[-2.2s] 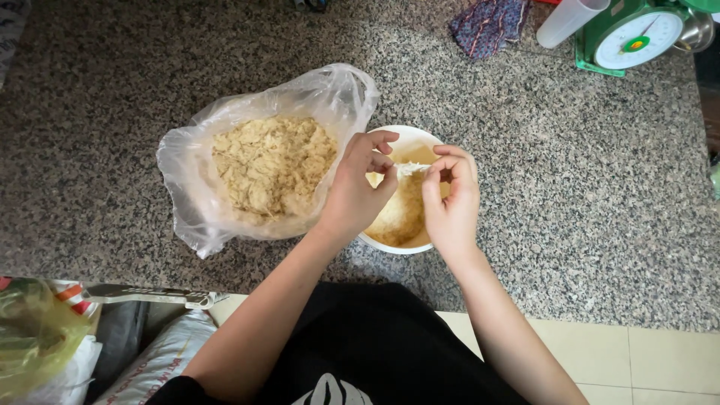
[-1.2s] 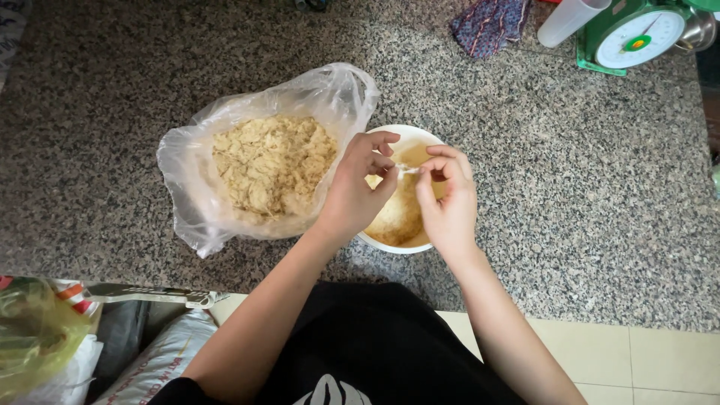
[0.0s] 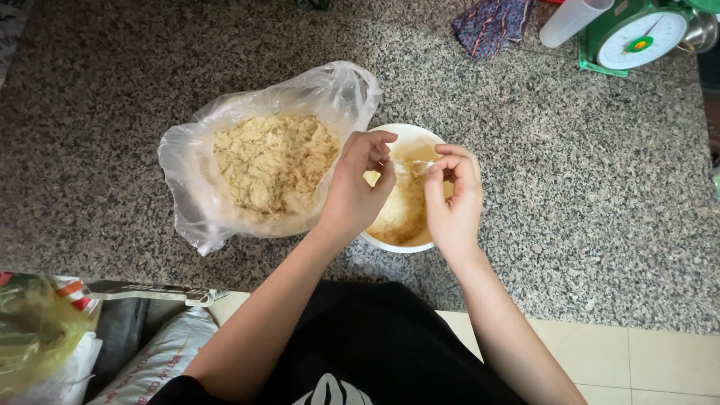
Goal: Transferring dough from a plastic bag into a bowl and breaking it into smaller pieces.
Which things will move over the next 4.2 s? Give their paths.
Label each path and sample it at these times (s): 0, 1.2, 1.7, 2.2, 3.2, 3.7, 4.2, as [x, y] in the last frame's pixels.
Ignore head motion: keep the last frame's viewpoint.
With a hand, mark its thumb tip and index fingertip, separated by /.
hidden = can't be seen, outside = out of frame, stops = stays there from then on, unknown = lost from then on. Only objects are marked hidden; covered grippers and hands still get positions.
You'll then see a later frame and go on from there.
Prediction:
left hand: [391, 168]/[391, 140] [398, 169]/[395, 144] [393, 168]/[395, 144] [412, 178]/[410, 171] [402, 173]/[404, 157] [405, 175]/[405, 160] [355, 171]/[359, 157]
right hand: [435, 168]/[437, 168] [412, 181]/[416, 175] [429, 176]/[431, 174] [421, 178]/[422, 174] [431, 179]/[436, 172] [427, 178]/[427, 173] [425, 180]/[425, 171]

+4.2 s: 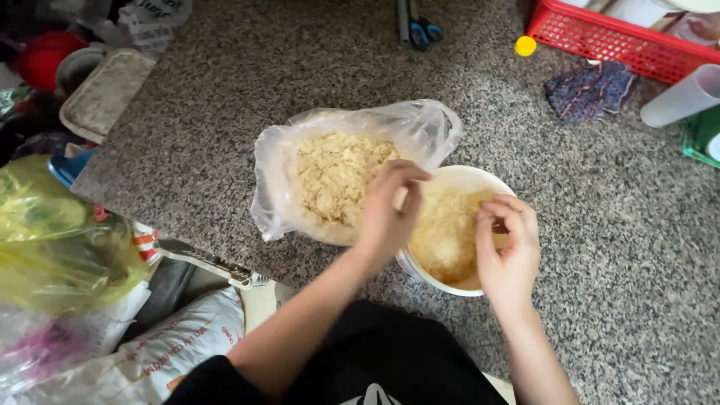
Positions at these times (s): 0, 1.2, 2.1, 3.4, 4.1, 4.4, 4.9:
small pale dough piece: hidden [335, 159] [460, 194] [459, 197] [454, 200] [453, 199] [447, 196]
left hand: [417, 191]/[425, 179] [328, 152]/[330, 148] [459, 199]/[474, 186] [468, 207]/[474, 200] [463, 211]/[468, 192] [465, 211]/[468, 192] [460, 208]/[463, 192]
right hand: [484, 216]/[486, 207] [482, 215]/[482, 209] [465, 217]/[476, 208] [478, 213]/[481, 212] [472, 213]/[476, 207] [478, 212]/[480, 212] [487, 213]/[487, 212]

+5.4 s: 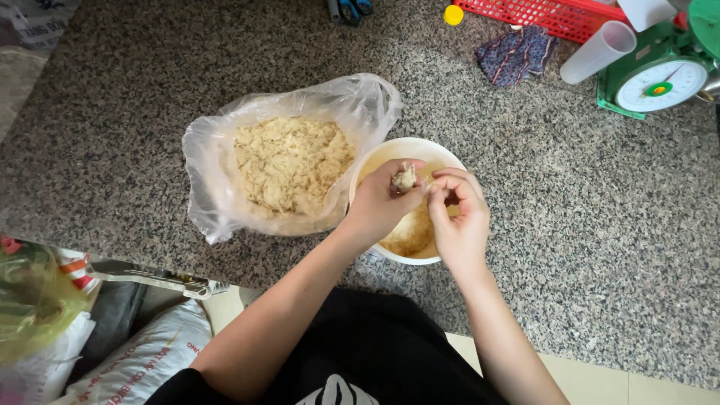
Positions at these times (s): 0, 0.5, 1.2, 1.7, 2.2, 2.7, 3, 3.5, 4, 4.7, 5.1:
small pale dough piece: [405, 178] [403, 179] [391, 175] [390, 174] [394, 176] [398, 188] [403, 189] [382, 160] [375, 164] [426, 176] [418, 163]
left hand: [423, 189]/[420, 168] [416, 189]/[419, 169] [412, 181]/[410, 164] [408, 173]/[407, 164] [414, 178]/[410, 157] [396, 166]/[402, 151] [396, 164]/[407, 153] [387, 166]/[394, 145] [387, 168]/[392, 146] [416, 168]/[423, 162] [413, 162]/[422, 162]
right hand: [433, 187]/[436, 188] [457, 184]/[457, 186] [473, 186]/[472, 184] [475, 185]/[474, 183] [444, 183]/[451, 182] [404, 208]/[413, 178] [412, 200]/[420, 188] [419, 199]/[418, 194] [378, 230]/[386, 236] [438, 172]/[434, 159] [427, 182]/[433, 158]

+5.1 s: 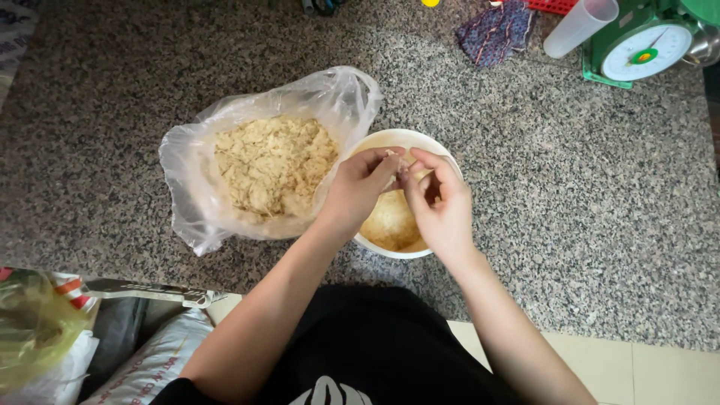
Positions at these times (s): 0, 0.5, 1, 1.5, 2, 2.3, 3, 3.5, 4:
small pale dough piece: [398, 161] [403, 165] [395, 168] [404, 164] [405, 163] [404, 163] [423, 160] [414, 171] [408, 162]
left hand: [394, 160]/[403, 159] [398, 169]/[406, 156] [395, 166]/[402, 153] [404, 173]/[405, 150] [401, 167]/[402, 155] [402, 171]/[401, 155] [396, 165]/[396, 153] stops
right hand: [408, 179]/[413, 155] [413, 171]/[416, 167] [430, 170]/[433, 157] [416, 171]/[418, 164] [438, 165]/[439, 163] [417, 175]/[422, 165] [439, 162]/[436, 162] [426, 168]/[423, 167] [422, 169]/[423, 167]

